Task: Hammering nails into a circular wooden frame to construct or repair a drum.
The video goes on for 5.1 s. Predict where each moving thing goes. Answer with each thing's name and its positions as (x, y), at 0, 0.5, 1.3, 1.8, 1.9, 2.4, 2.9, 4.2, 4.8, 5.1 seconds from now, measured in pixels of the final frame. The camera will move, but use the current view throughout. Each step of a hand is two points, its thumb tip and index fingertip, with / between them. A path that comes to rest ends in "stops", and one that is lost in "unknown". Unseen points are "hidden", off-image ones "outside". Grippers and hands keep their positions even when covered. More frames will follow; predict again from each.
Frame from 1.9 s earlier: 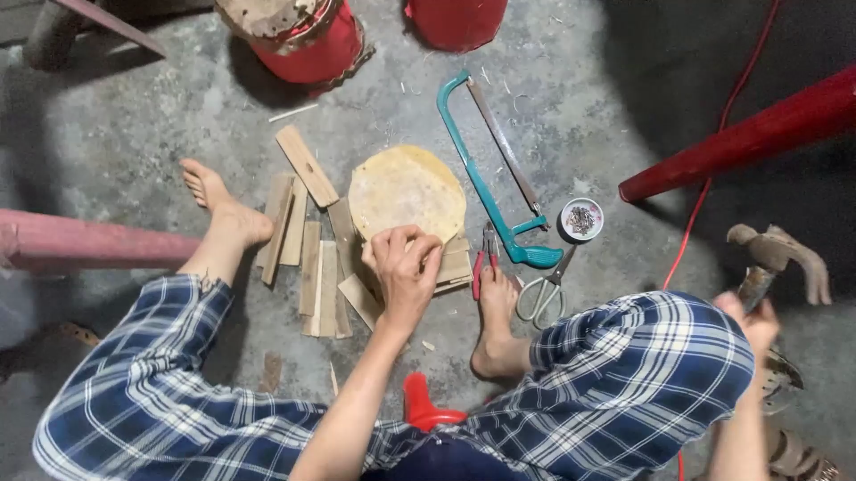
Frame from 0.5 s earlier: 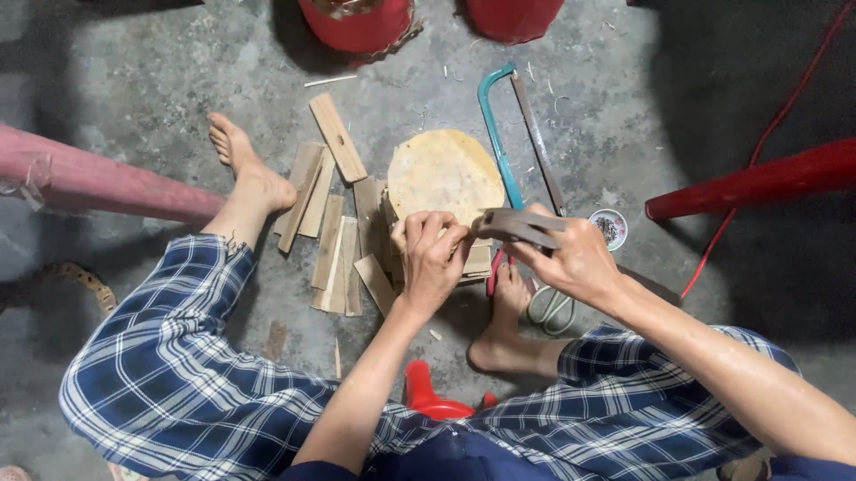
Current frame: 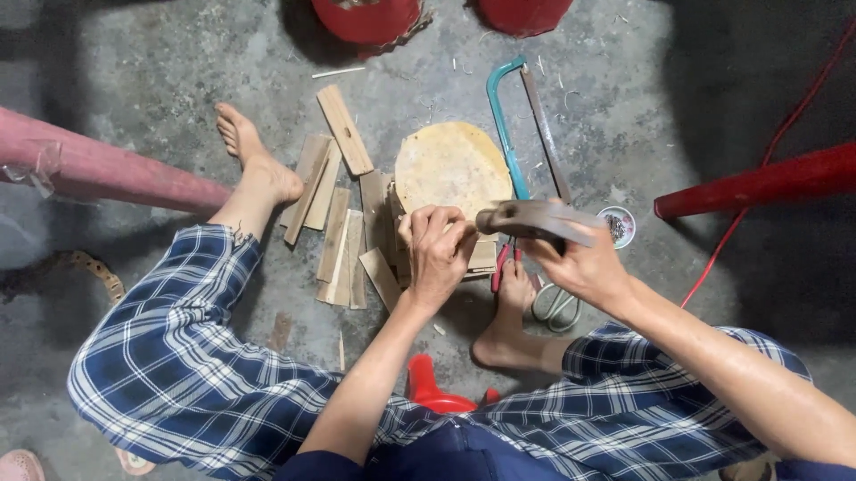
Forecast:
claw hammer: (542, 227) (548, 222) (546, 220) (543, 221) (538, 230) (539, 227) (544, 228) (545, 223) (521, 233) (546, 235)
right hand: (519, 235)/(510, 223) (527, 241)/(528, 227) (518, 234)/(525, 218) (520, 228)/(513, 219) (513, 244)/(513, 231) (518, 236)/(523, 226) (512, 240)/(523, 220) (514, 240)/(517, 224) (500, 243)/(503, 232) (518, 241)/(527, 228)

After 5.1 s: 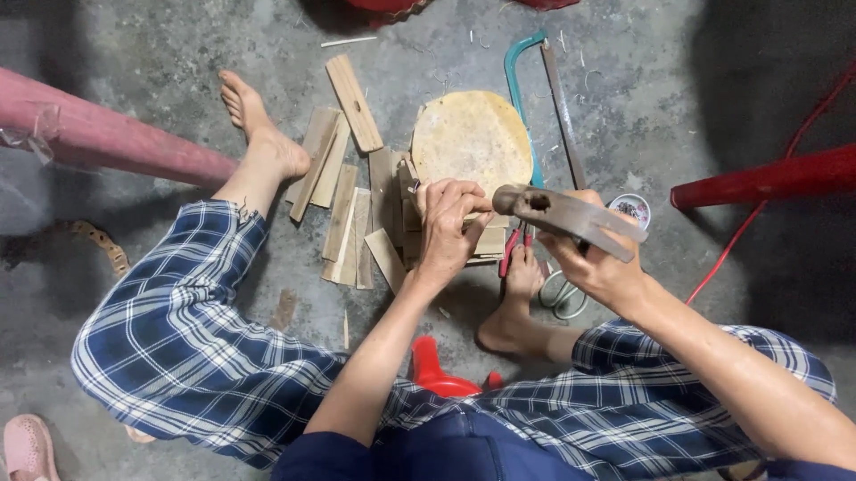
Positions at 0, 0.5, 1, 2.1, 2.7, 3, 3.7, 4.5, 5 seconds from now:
claw hammer: (564, 219) (554, 217) (545, 210) (608, 177) (593, 159) (588, 154) (555, 166) (542, 169) (537, 169)
wooden drum with hide top: (471, 148) (469, 153) (471, 153) (470, 153) (473, 160) (471, 157) (465, 161) (467, 165) (462, 168)
left hand: (496, 212)/(489, 210) (495, 213)/(488, 210) (495, 212)/(487, 212) (495, 223)/(492, 209) (502, 220)/(491, 218) (499, 222)/(490, 214) (416, 156)/(404, 130) (424, 161)/(414, 127) (418, 168)/(408, 127)
right hand: (535, 225)/(545, 212) (518, 223)/(531, 206) (522, 221)/(524, 207) (584, 170)/(588, 195) (561, 157)/(578, 159) (562, 148)/(578, 167) (524, 168)/(548, 136) (510, 168)/(538, 157) (511, 171)/(538, 161)

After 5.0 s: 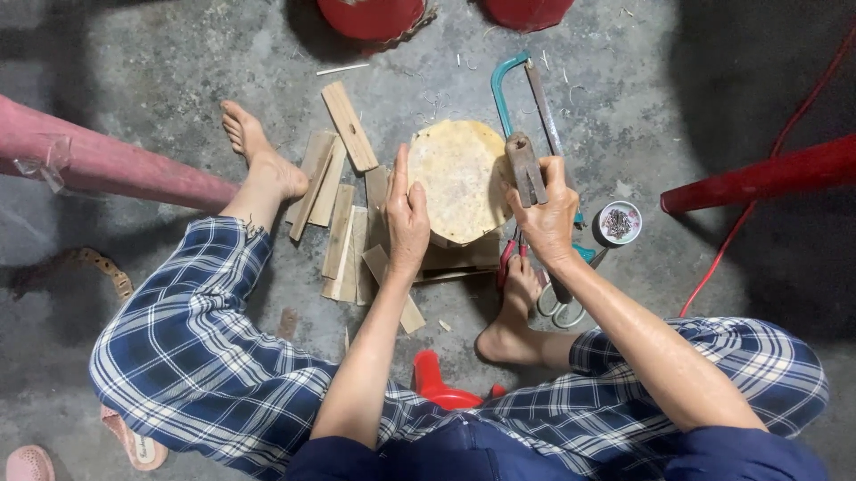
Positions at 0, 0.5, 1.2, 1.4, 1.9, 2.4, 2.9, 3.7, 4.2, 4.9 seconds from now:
claw hammer: (528, 180) (531, 177) (531, 177) (529, 177) (571, 177) (541, 231) (526, 230) (542, 223) (536, 221) (548, 217)
left hand: (416, 184)/(405, 146) (419, 181)/(405, 145) (492, 229)/(488, 222) (490, 230)/(483, 228) (488, 227)/(482, 225) (491, 224)/(482, 227) (488, 222)/(479, 224) (485, 221)/(479, 226) (489, 227)/(477, 229) (483, 223)/(477, 225)
right hand: (505, 183)/(530, 172) (501, 179)/(527, 170) (500, 178)/(527, 171) (501, 177)/(528, 170) (536, 175)/(554, 163) (504, 232)/(508, 230) (501, 238)/(511, 224) (502, 224)/(513, 210) (490, 223)/(498, 217) (506, 225)/(515, 215)

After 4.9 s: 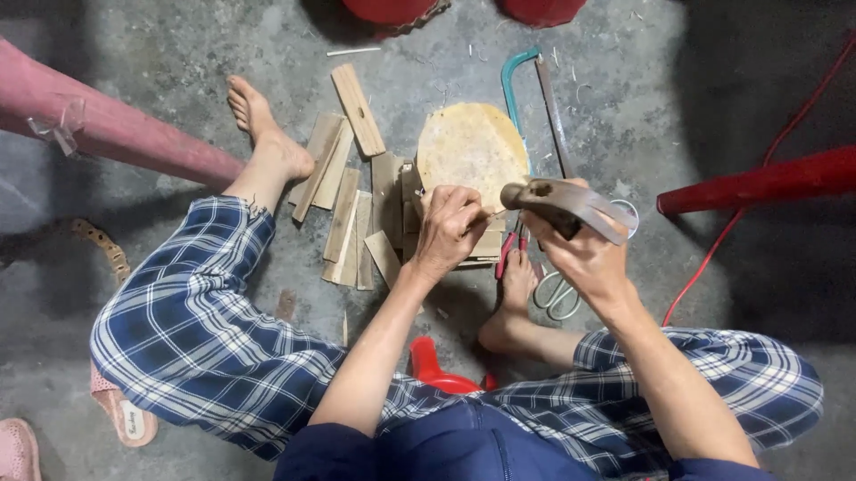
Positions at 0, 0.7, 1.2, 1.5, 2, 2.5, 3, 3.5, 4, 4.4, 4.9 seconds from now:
claw hammer: (562, 211) (552, 216) (561, 216) (561, 215) (556, 220) (568, 214) (553, 218) (570, 211) (594, 210) (588, 246) (554, 225)
right hand: (519, 217)/(529, 207) (518, 223)/(526, 214) (519, 219)/(531, 210) (520, 215)/(530, 207) (513, 218)/(523, 213) (528, 214)/(538, 209) (514, 223)/(523, 209) (530, 216)/(540, 206) (566, 212)/(574, 212) (595, 218)/(571, 208) (547, 239)/(557, 193)

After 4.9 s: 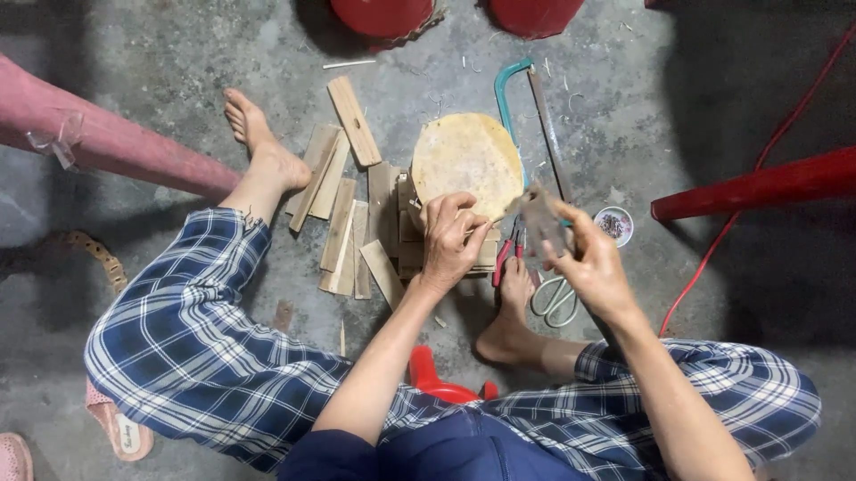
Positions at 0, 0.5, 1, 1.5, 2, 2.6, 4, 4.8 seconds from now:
claw hammer: (548, 230) (531, 225) (523, 217) (535, 218) (560, 205) (527, 230) stops
left hand: (493, 221)/(484, 224) (484, 223)/(479, 225) (484, 222)/(476, 231) (489, 223)/(478, 229) (484, 234)/(490, 213) stops
right hand: (542, 244)/(551, 198) (519, 235)/(516, 211) (516, 230)/(515, 206) (523, 231)/(525, 205) (552, 220)/(553, 196) (517, 240)/(518, 217) stops

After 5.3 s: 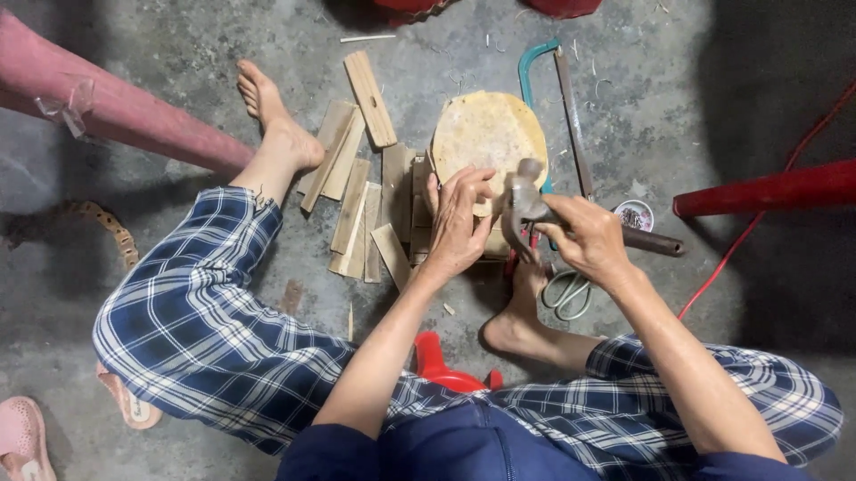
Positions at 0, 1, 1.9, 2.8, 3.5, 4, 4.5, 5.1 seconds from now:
claw hammer: (546, 214) (551, 213) (630, 240) (587, 255) (597, 252) stops
wooden drum with hide top: (488, 148) (492, 151) (485, 159) (485, 157) (488, 177) (487, 172) stops
left hand: (496, 217)/(491, 199) (494, 220)/(486, 205) (454, 105)/(452, 88) (446, 106)/(460, 88) (453, 132)/(463, 116) (439, 139)/(446, 120) (435, 136)/(442, 118) (433, 120)/(443, 110)
right hand: (537, 225)/(543, 200) (544, 225)/(547, 201) (622, 232)/(633, 231) (578, 193)/(604, 176) (541, 161)/(540, 138) (531, 141)/(528, 114) (524, 139)/(520, 116) (640, 223)/(661, 229)

